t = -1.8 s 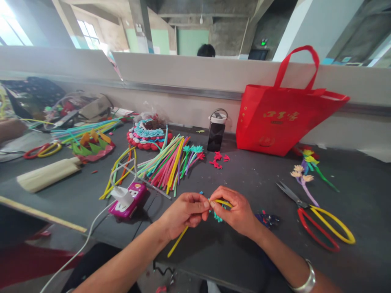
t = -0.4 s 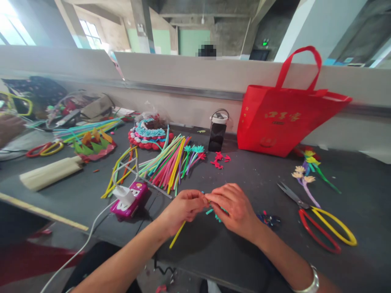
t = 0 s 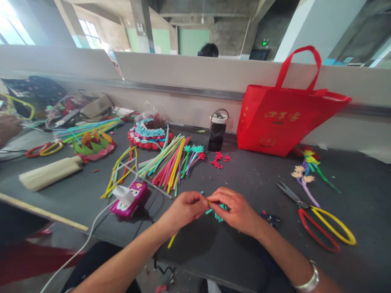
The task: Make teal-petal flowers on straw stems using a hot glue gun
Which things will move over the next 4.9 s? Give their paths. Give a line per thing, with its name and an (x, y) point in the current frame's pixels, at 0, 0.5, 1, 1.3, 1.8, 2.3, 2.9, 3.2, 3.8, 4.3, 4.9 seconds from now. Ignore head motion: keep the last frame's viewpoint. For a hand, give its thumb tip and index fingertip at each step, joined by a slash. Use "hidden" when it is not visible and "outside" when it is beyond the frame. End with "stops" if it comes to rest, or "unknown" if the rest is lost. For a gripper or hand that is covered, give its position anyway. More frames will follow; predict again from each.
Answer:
left hand: (211, 202)/(207, 211) (209, 206)/(205, 217) (210, 200)/(207, 210) (210, 202)/(208, 209) (206, 200)/(208, 206) (210, 202)/(211, 209) (205, 202)/(209, 201) (203, 204)/(205, 208) (204, 199)/(207, 203) (207, 198)/(208, 204) (203, 200)/(207, 202)
right hand: (212, 205)/(207, 206) (215, 205)/(216, 212) (214, 201)/(211, 203) (215, 198)/(213, 200) (213, 206)/(211, 211) (215, 198)/(212, 201) (214, 204)/(213, 209) (213, 205)/(212, 210) (210, 206)/(210, 213) (212, 201)/(211, 207) (211, 204)/(212, 211)

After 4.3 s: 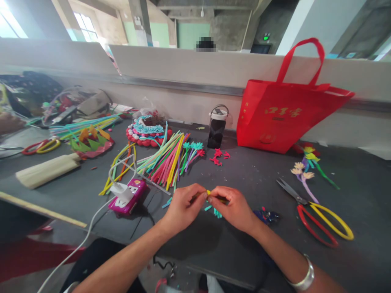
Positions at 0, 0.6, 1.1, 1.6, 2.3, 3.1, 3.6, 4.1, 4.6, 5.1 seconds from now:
yellow straw stem: (208, 192) (208, 193) (211, 195) (211, 196) (208, 191) (209, 196) (210, 198) (210, 200) (206, 193) (202, 189)
left hand: (205, 195)/(207, 201) (202, 197)/(205, 199) (205, 200)/(209, 204) (204, 205)/(207, 211) (204, 196)/(206, 201) (207, 198)/(206, 207) (209, 200)/(206, 206) (209, 203)/(208, 207) (205, 198)/(202, 200) (202, 193)/(200, 195)

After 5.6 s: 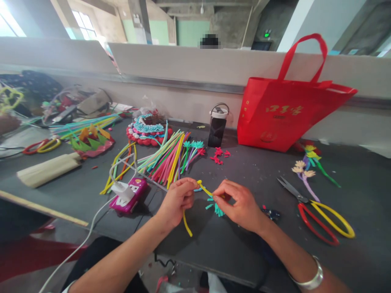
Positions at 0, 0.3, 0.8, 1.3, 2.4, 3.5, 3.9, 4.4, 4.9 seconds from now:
yellow straw stem: (199, 183) (205, 190) (202, 187) (207, 192) (207, 196) (212, 196) (210, 191) (212, 194) (213, 192)
left hand: (199, 186)/(195, 189) (203, 194)/(201, 196) (201, 193)/(200, 194) (205, 197)/(206, 202) (207, 199)/(205, 200) (210, 197)/(207, 205) (207, 193)/(206, 201) (207, 199)/(211, 204) (212, 195)/(210, 200)
right hand: (218, 195)/(217, 202) (224, 183)/(222, 188) (224, 187)/(221, 187) (214, 195)/(210, 189) (219, 202)/(212, 205) (214, 194)/(214, 201) (212, 200)/(211, 207) (217, 196)/(216, 201) (215, 190)/(214, 196)

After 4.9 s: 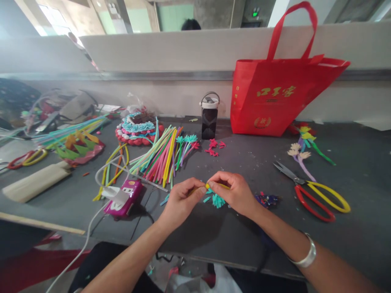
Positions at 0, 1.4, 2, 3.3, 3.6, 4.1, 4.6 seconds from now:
yellow straw stem: (207, 186) (201, 187) (202, 188) (205, 190) (207, 192) (199, 184) (200, 184)
left hand: (205, 189)/(205, 194) (201, 188)/(198, 194) (200, 190)/(203, 196) (199, 195)/(202, 201) (203, 199)/(205, 205) (199, 185)/(197, 190) (200, 185)/(200, 188)
right hand: (209, 184)/(209, 190) (208, 194)/(204, 198) (207, 195)/(205, 200) (210, 189)/(207, 191) (209, 187)/(209, 189) (211, 192)/(210, 197) (208, 192)/(206, 194)

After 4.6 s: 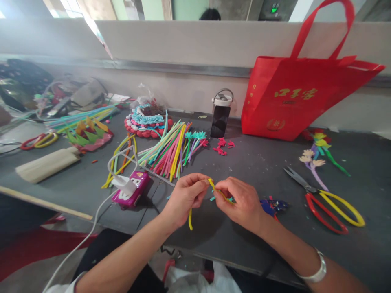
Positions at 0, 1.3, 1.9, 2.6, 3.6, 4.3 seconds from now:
yellow straw stem: (210, 181) (216, 190) (216, 187) (216, 186) (210, 181) (217, 186)
left hand: (211, 181)/(211, 185) (215, 192)/(214, 199) (212, 190)/(216, 193) (215, 188)/(215, 193) (206, 184)/(208, 188) (215, 189)/(215, 194)

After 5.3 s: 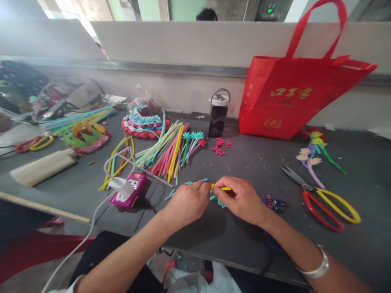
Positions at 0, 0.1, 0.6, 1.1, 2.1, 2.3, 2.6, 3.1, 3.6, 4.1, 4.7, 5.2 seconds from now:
yellow straw stem: (212, 186) (213, 187) (213, 184) (212, 187) (209, 181) (210, 181) (211, 186) (213, 188) (217, 192) (210, 180) (212, 187) (196, 199)
left hand: (207, 194)/(207, 196) (208, 196)/(206, 199) (210, 188)/(212, 194) (207, 196)/(207, 202) (207, 183)/(208, 191) (206, 185)/(209, 190) (207, 192)/(208, 198) (210, 191)/(212, 199) (212, 197)/(215, 205) (208, 186)/(211, 187) (207, 192)/(214, 195) (211, 196)/(207, 196)
right hand: (216, 190)/(216, 196) (216, 192)/(216, 197) (213, 184)/(214, 191) (215, 189)/(216, 195) (213, 186)/(212, 193) (213, 190)/(211, 196) (215, 189)/(214, 193) (216, 184)/(214, 188) (215, 184)/(218, 191) (212, 185)/(216, 193) (213, 186)/(217, 194) (214, 192)/(215, 199)

